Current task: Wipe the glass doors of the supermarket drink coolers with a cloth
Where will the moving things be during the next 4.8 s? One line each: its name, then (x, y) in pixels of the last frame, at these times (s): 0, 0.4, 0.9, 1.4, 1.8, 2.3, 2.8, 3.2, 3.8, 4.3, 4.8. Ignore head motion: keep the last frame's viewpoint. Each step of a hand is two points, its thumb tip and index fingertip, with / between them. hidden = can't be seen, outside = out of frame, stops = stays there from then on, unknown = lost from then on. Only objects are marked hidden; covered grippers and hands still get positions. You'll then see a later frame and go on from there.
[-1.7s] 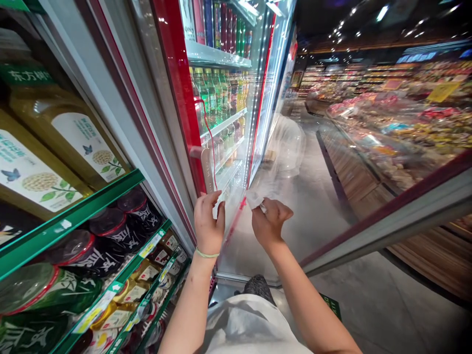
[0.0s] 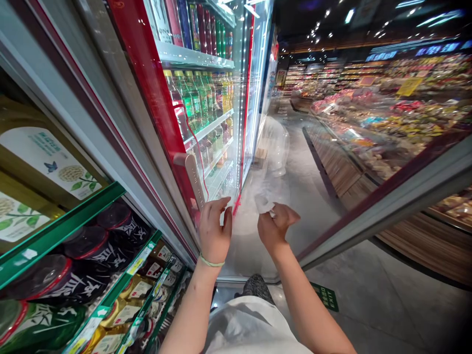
white cloth: (264, 205) (284, 209) (296, 202) (298, 209) (308, 208) (329, 206) (331, 202) (345, 209) (346, 207) (374, 220) (391, 221)
glass cooler door with gray frame: (271, 148) (274, 151) (279, 141) (291, 143) (298, 140) (301, 137) (307, 138) (306, 141) (315, 142) (316, 145) (320, 144)
left hand: (229, 209)/(232, 200) (237, 210)/(240, 200) (250, 207)/(246, 200) (284, 212)/(288, 200) (297, 207)/(303, 198) (300, 203)/(304, 198) (302, 205)/(305, 200) (304, 207)/(305, 201) (326, 211)/(333, 203) (329, 215)/(340, 206) (332, 216)/(339, 207)
right hand: (262, 206)/(254, 207) (277, 208)/(269, 207) (297, 207)/(285, 200) (306, 212)/(296, 209) (313, 213)/(302, 208) (328, 212)/(321, 201) (340, 213)/(329, 205) (343, 220)/(332, 209) (350, 223)/(342, 209) (367, 231)/(358, 218) (374, 233)/(369, 219)

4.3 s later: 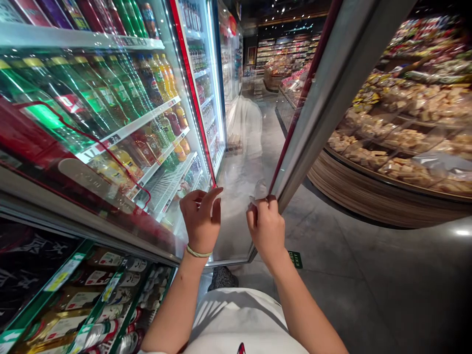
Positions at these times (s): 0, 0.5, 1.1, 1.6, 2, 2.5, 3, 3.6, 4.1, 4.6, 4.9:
white cloth: (259, 196) (272, 194) (260, 194) (249, 195) (262, 195) (253, 198) (254, 211) (257, 204) (254, 209) (279, 207) (277, 210)
glass cooler door with gray frame: (193, 133) (198, 131) (197, 132) (196, 133) (197, 134) (197, 134) (198, 136) (198, 136) (198, 137) (205, 138) (206, 141)
left hand: (216, 199)/(220, 189) (218, 199)/(221, 190) (219, 199)/(223, 189) (216, 199)/(222, 190) (216, 199)/(222, 191) (216, 199)/(221, 190) (218, 200)/(222, 192) (218, 200)/(222, 193) (218, 201)/(223, 194) (218, 205)/(223, 201) (219, 208)/(222, 203)
right hand: (253, 206)/(249, 196) (258, 207)/(258, 195) (250, 209)/(251, 204) (248, 204)/(246, 199) (252, 206)/(250, 202) (250, 211)/(249, 205) (253, 213)/(254, 206) (253, 216)/(249, 209) (250, 217)/(245, 213) (270, 219)/(267, 205) (268, 215)/(259, 213)

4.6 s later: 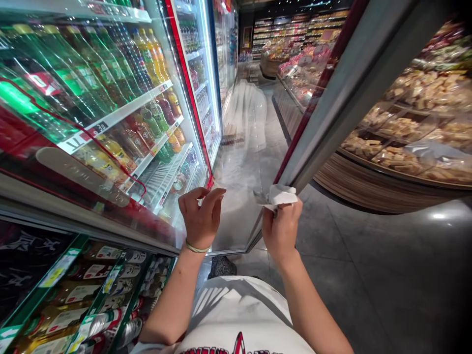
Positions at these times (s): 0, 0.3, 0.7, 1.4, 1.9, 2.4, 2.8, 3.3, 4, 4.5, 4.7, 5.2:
white cloth: (281, 196) (280, 199) (244, 199) (240, 200) (257, 190) (246, 202) (236, 200) (253, 197) (254, 194) (233, 203) (253, 197) (234, 203)
right hand: (271, 208)/(269, 194) (270, 205)/(261, 202) (242, 202)/(242, 201) (248, 200)/(241, 199) (255, 199)/(248, 200) (254, 201)/(245, 200) (245, 200)/(238, 201) (251, 201)/(245, 200) (253, 200)/(246, 197) (241, 202)/(236, 203) (249, 201)/(244, 200) (243, 204)/(236, 204)

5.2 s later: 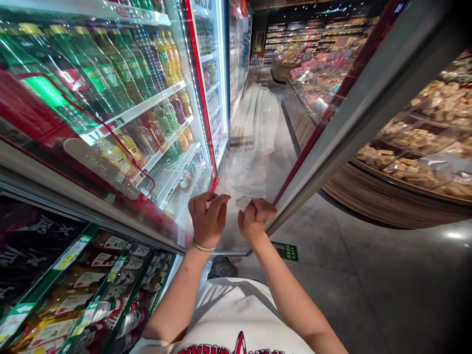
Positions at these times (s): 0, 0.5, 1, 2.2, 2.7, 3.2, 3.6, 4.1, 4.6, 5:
white cloth: (243, 203) (251, 195) (235, 204) (225, 194) (222, 197) (217, 178) (206, 172) (209, 167) (194, 174) (190, 180)
glass cooler door with gray frame: (218, 123) (218, 124) (218, 122) (214, 123) (211, 123) (202, 118) (191, 110) (185, 110) (190, 114) (190, 115)
left hand: (223, 200)/(229, 197) (216, 200)/(222, 197) (211, 200)/(217, 196) (200, 199)/(206, 197) (194, 198)/(196, 195) (192, 188)/(194, 185) (185, 180)/(189, 178) (168, 180)/(168, 172) (177, 187)/(166, 169) (176, 190)/(167, 170)
right hand: (251, 204)/(246, 204) (253, 200)/(248, 202) (237, 204)/(233, 207) (232, 199)/(226, 201) (225, 197)/(220, 201) (225, 184)/(217, 184) (214, 178)/(207, 180) (210, 173)/(204, 174) (200, 178)/(196, 180) (193, 181)/(187, 185)

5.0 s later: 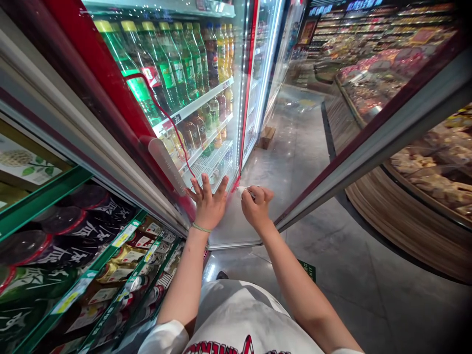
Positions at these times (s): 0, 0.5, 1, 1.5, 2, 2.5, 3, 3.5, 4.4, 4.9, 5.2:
white cloth: (243, 190) (253, 187) (266, 194) (265, 187) (235, 194) (236, 190) (224, 199) (209, 198) (207, 194) (192, 199) (185, 199)
glass cooler door with gray frame: (258, 123) (259, 123) (263, 125) (261, 125) (256, 126) (252, 131) (247, 137) (244, 142) (236, 143) (229, 146) (225, 147)
left hand: (223, 195)/(225, 177) (221, 195)/(226, 180) (221, 196)/(225, 180) (222, 196)/(223, 178) (219, 198)/(222, 182) (211, 206)/(202, 193) (209, 208)/(196, 193) (207, 209)/(194, 193) (196, 211)/(178, 195) (178, 213)/(169, 200) (158, 211)/(155, 204)
right hand: (246, 192)/(239, 195) (256, 193)/(249, 194) (272, 197)/(268, 197) (262, 197)/(257, 194) (239, 196)/(233, 199) (239, 197)/(232, 197) (228, 201)/(220, 200) (219, 202)/(211, 201) (213, 200)/(206, 200) (198, 200)/(191, 200) (192, 199)/(184, 199)

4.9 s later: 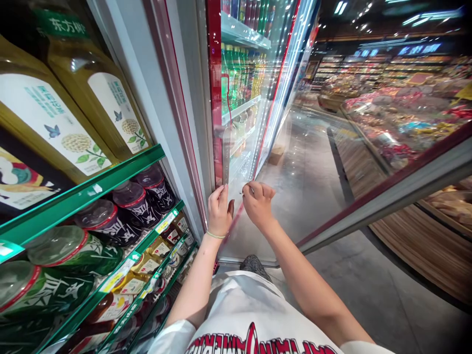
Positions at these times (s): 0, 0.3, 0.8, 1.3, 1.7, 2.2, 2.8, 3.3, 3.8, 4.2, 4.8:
white cloth: (244, 189) (235, 190) (224, 182) (221, 193) (227, 189) (237, 193) (262, 194) (315, 198) (329, 204) (348, 206) (344, 195)
glass cooler door with gray frame: (297, 138) (295, 138) (293, 138) (293, 141) (293, 139) (294, 138) (301, 135) (313, 129) (313, 131) (307, 144) (304, 193)
left hand: (231, 200)/(228, 185) (219, 194)/(217, 186) (209, 192)/(210, 188) (205, 195)/(207, 191) (206, 196)/(208, 191) (219, 196)/(221, 190) (246, 196)/(249, 190) (268, 199)/(270, 193) (313, 211)/(322, 200) (306, 209)/(321, 199) (314, 209)/(323, 200)
right hand: (250, 190)/(243, 190) (242, 190)/(235, 189) (232, 188)/(225, 187) (225, 193)/(220, 193) (230, 193)/(224, 192) (245, 195)/(238, 197) (270, 197)/(264, 198) (307, 203)/(305, 199) (333, 208)/(334, 204) (333, 211)/(342, 200) (334, 203)/(339, 196)

